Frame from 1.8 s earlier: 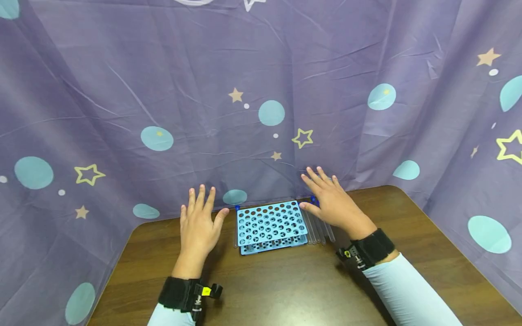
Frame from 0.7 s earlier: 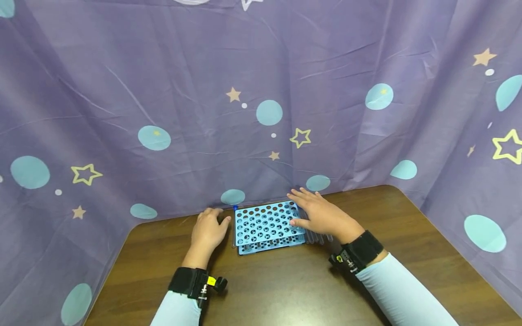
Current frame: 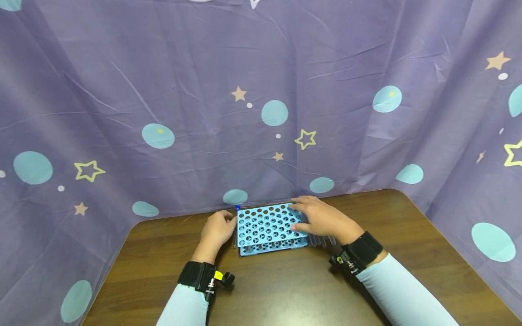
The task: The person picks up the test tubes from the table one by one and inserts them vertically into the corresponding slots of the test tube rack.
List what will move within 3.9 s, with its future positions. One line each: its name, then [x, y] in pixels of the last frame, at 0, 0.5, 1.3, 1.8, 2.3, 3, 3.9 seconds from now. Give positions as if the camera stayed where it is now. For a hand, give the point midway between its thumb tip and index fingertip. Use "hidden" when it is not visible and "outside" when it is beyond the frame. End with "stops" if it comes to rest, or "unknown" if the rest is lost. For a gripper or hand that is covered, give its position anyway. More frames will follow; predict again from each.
clear test tube with blue cap: [237, 226] [237, 227] [230, 228] [227, 225] [225, 219] [222, 210] [221, 204]
left hand: [228, 217] [230, 221] [224, 228] [221, 225] [219, 215] [215, 206] [214, 205]

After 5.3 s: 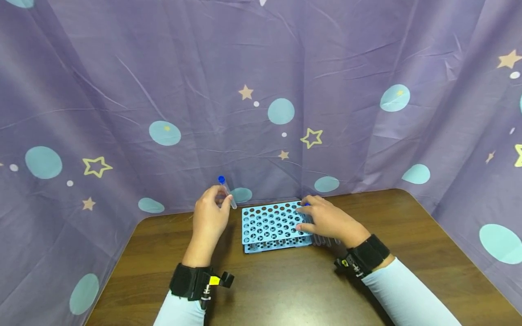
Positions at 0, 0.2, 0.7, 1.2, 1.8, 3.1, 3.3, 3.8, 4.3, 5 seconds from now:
clear test tube with blue cap: [228, 193] [229, 193] [237, 195] [241, 200] [244, 202] stops
left hand: [223, 194] [224, 193] [231, 194] [235, 197] [238, 202] [239, 206] [240, 206] [241, 208] [239, 205] [233, 214]

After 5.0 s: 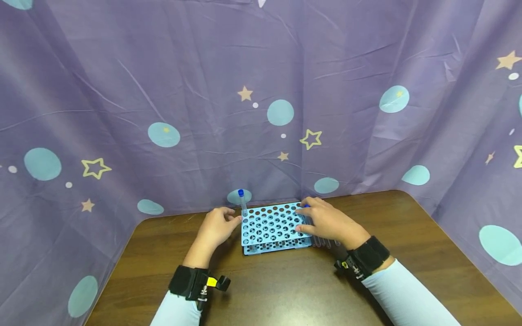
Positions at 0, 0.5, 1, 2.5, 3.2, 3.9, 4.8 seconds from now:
left hand: [232, 215] [237, 222] [241, 223] stops
right hand: [290, 221] [290, 221] [291, 221] [313, 204] [327, 217] stops

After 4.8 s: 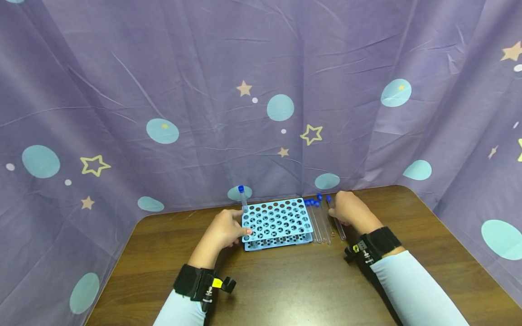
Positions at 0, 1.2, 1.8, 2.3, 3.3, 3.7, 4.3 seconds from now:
clear test tube with blue cap: [337, 217] [335, 199] [333, 192] [332, 186] [331, 186] [328, 186] [324, 184]
right hand: [330, 215] [329, 195] [329, 189] [330, 185] [329, 185] [326, 183] [319, 182]

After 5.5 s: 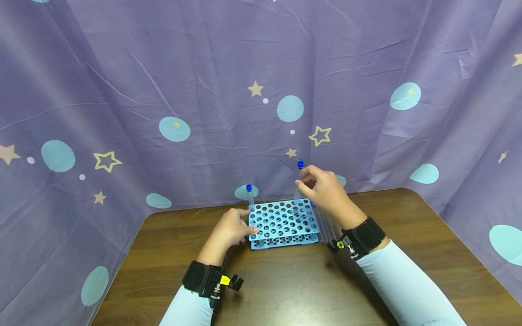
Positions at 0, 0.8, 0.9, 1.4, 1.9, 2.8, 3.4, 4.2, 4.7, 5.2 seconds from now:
clear test tube with blue cap: [298, 183] [265, 184] [263, 185] [260, 188] [256, 194] [257, 199] stops
right hand: [292, 181] [259, 182] [257, 183] [253, 187] [249, 191] [250, 198] [250, 198] [276, 191] [305, 185] [317, 180]

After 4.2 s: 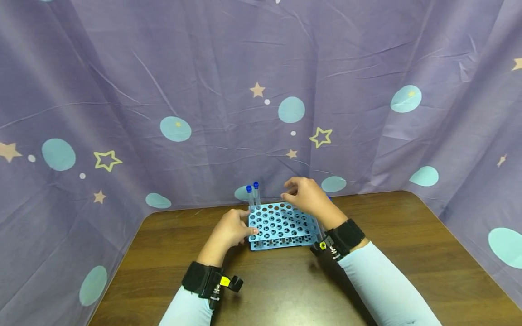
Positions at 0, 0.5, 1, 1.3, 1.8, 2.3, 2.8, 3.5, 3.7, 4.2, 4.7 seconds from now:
right hand: [276, 192] [306, 186] [318, 182] [323, 185] [328, 196] [328, 203] [326, 208] [327, 215] [328, 215] [329, 212] [331, 205]

